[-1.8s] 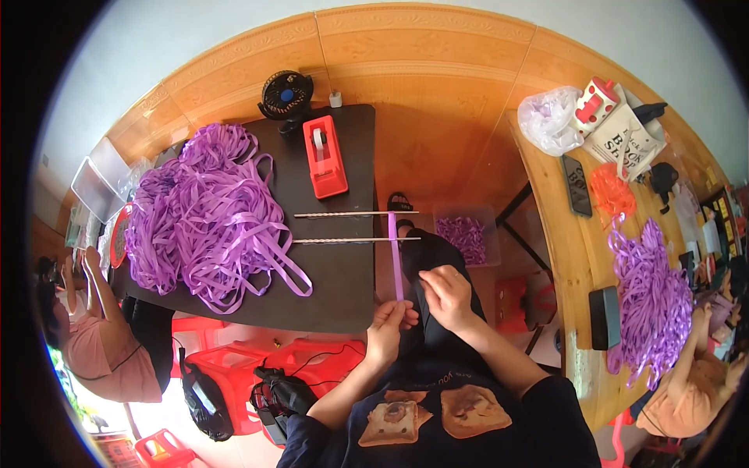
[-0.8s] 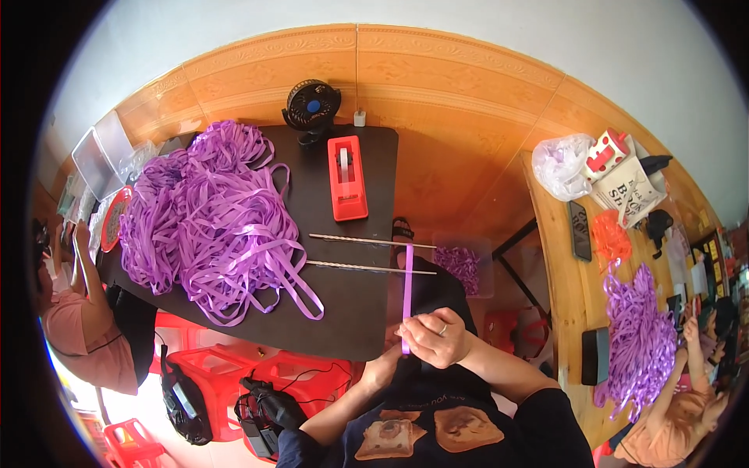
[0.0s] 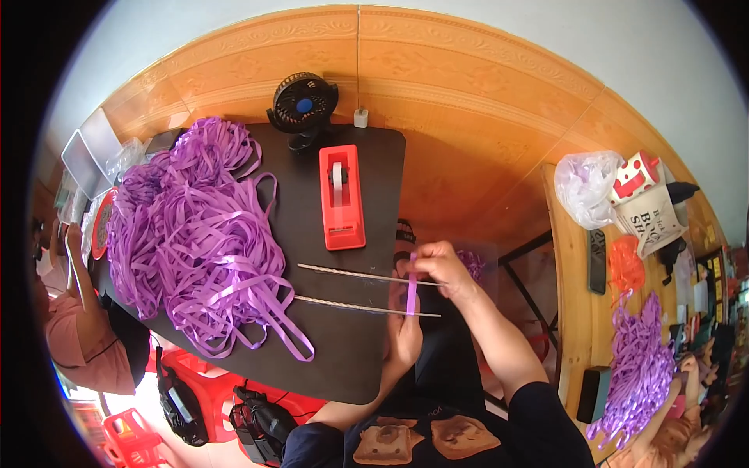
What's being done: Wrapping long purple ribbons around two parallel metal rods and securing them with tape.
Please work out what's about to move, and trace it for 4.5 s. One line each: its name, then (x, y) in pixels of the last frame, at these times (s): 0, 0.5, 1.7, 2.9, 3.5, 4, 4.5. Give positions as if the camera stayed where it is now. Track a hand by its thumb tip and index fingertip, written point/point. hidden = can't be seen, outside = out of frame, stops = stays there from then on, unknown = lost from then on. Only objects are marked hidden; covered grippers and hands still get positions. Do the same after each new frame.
purple ribbon: (412, 290) (406, 290) (408, 293) (414, 306) (414, 306) (413, 306) (413, 296)
small piece of clear tape: hidden hidden hidden (344, 197) (355, 219) (367, 235) hidden
left hand: (414, 299)/(408, 278) (406, 294)/(411, 286) (420, 318)/(414, 302) (386, 301)/(426, 303) (392, 308)/(425, 300) (382, 304)/(427, 306) (377, 307)/(421, 308)
right hand: (408, 263)/(408, 267) (420, 297)/(414, 294) (407, 315)/(400, 322) (344, 204)/(343, 209) (357, 232)/(358, 238) (370, 247)/(375, 251) (419, 295)/(420, 298)

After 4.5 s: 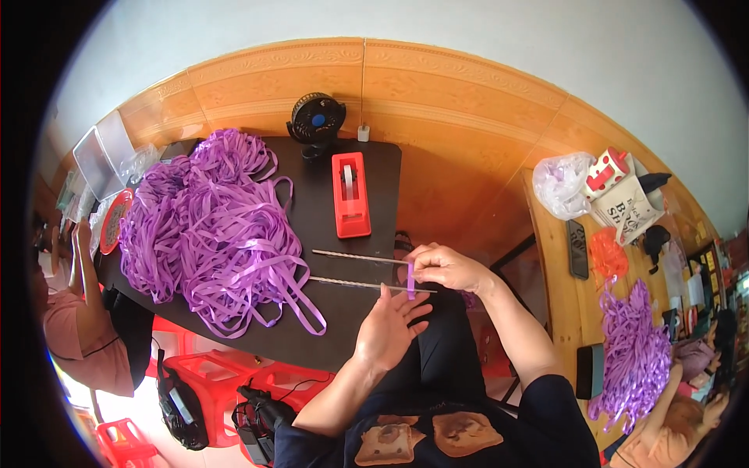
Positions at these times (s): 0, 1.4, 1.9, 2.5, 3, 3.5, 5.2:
right hand: (416, 279)/(417, 283) (412, 279)/(424, 278) (414, 280)/(432, 278) (422, 276)/(405, 273) (424, 276)/(405, 278) (409, 284)/(397, 283) (415, 273)/(399, 254)

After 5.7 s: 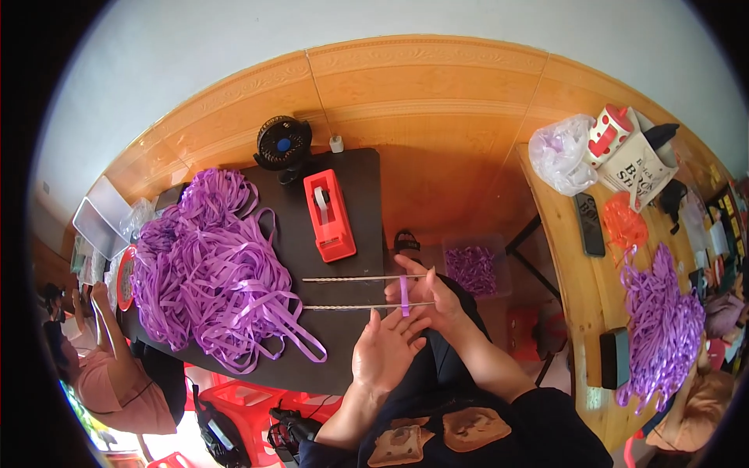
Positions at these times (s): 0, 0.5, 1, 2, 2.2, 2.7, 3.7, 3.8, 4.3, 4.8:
purple ribbon: (405, 295) (406, 293) (418, 302) hidden hidden hidden hidden hidden hidden hidden
purple ribbon: (303, 333) (303, 333) (303, 333) (300, 326) (320, 331) (387, 366) (509, 373) (517, 368) (470, 359) (451, 377)
left hand: (370, 311)/(414, 306) (371, 307)/(415, 303) (430, 391)/(457, 367) (332, 375)/(323, 364) (372, 377)/(373, 376) (314, 340)/(306, 318) (471, 377)/(475, 376) (458, 379)/(461, 381) (456, 377)/(456, 375) (438, 381)/(444, 368)
right hand: (432, 267)/(398, 259) (422, 286)/(406, 260) (420, 275)/(408, 266) (475, 311)/(475, 304) (437, 350)/(429, 343) (455, 386)/(456, 385) (591, 320)/(554, 344) (596, 302)/(576, 317) (479, 372)/(469, 344) (469, 365)/(461, 363)

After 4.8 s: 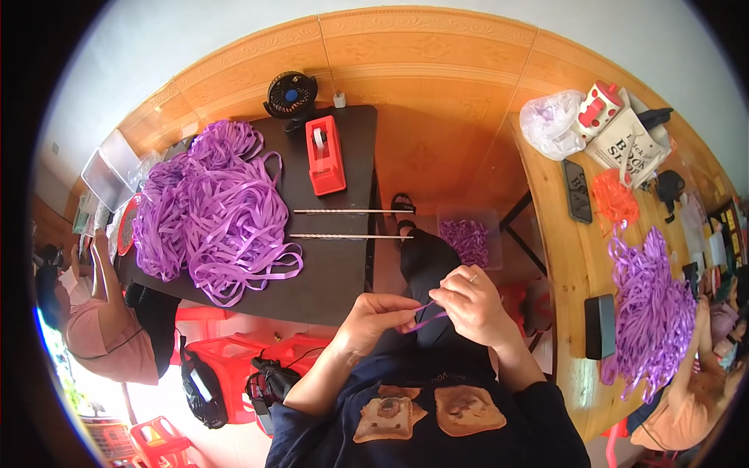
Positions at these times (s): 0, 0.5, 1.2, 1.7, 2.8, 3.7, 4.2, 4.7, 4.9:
purple ribbon: (426, 318) (431, 305) (415, 310) (408, 309) (387, 272) (399, 289) (413, 322) (401, 330) (400, 322)
left hand: (411, 316)/(419, 306) (424, 331)/(428, 324) (393, 379)/(401, 357) (368, 378)/(379, 357) (376, 285)/(355, 192) (381, 266)/(387, 232) (402, 317)/(413, 307) (405, 325)/(417, 318) (404, 328)/(412, 328)
right hand: (444, 304)/(435, 298) (443, 289)/(437, 279) (442, 262)/(438, 259) (441, 267)/(439, 262) (411, 350)/(409, 344) (415, 335)/(415, 330) (416, 327)/(415, 297) (428, 324)/(423, 317) (423, 328)/(418, 324)

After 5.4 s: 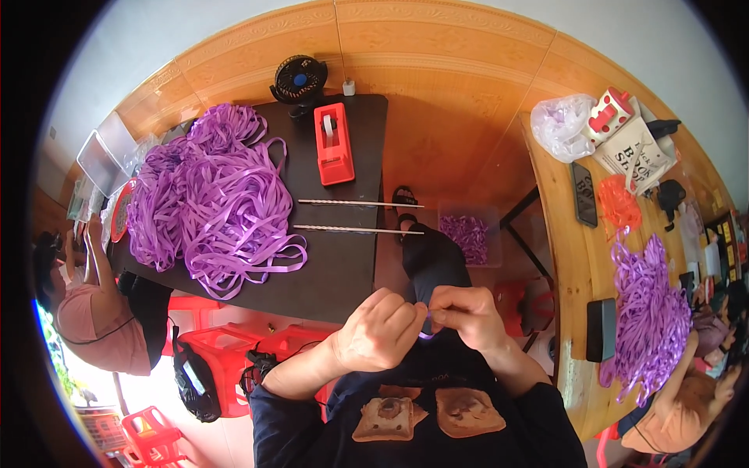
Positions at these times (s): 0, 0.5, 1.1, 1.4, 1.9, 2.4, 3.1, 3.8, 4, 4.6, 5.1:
purple ribbon: (426, 328) (422, 309) (431, 248) (408, 221) (402, 245) (392, 277) (392, 285) (395, 280) (397, 280) (396, 270) (399, 268)
left hand: (405, 326)/(420, 306) (416, 323)/(418, 322) (428, 269)/(432, 263) (407, 251)/(411, 245) (409, 279)/(413, 275) (390, 321)/(396, 322) (391, 318)/(390, 316) (394, 313)/(394, 311) (395, 313)/(396, 313) (396, 315)/(398, 315) (394, 318)/(395, 319)
right hand: (432, 318)/(431, 318) (446, 300)/(443, 292) (439, 212)/(436, 200) (408, 194)/(406, 179) (387, 249)/(388, 243) (393, 325)/(391, 332) (387, 357)/(383, 360) (388, 361)/(380, 361) (386, 357)/(380, 356) (405, 270)/(393, 264) (405, 285)/(397, 279)

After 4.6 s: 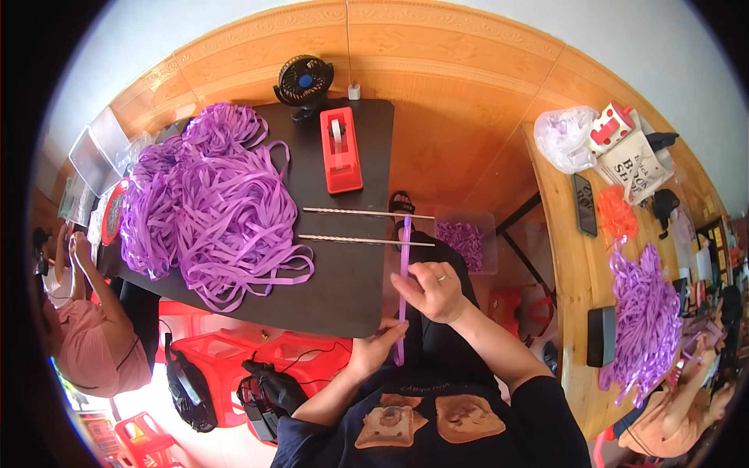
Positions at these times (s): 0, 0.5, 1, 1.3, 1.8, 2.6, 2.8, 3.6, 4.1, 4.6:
purple ribbon: (404, 281) (407, 279) (406, 281) (410, 220) (405, 214) (401, 239) (401, 237) (401, 249) stops
left hand: (403, 326)/(405, 326) (401, 329)/(402, 330) (388, 336)/(401, 337) (406, 308)/(415, 302) (408, 251)/(401, 235) (407, 236)/(411, 234) (408, 236)/(412, 233) (405, 237)/(410, 234) (407, 267)/(410, 259) (401, 294)/(406, 293)
right hand: (413, 281)/(403, 275) (413, 296)/(406, 291) (408, 286)/(407, 281) (413, 191)/(418, 194) (402, 205)/(407, 208) (426, 276)/(425, 275) (416, 281)/(417, 271) (410, 290)/(406, 285) (401, 327)/(396, 307) (404, 337)/(395, 311)

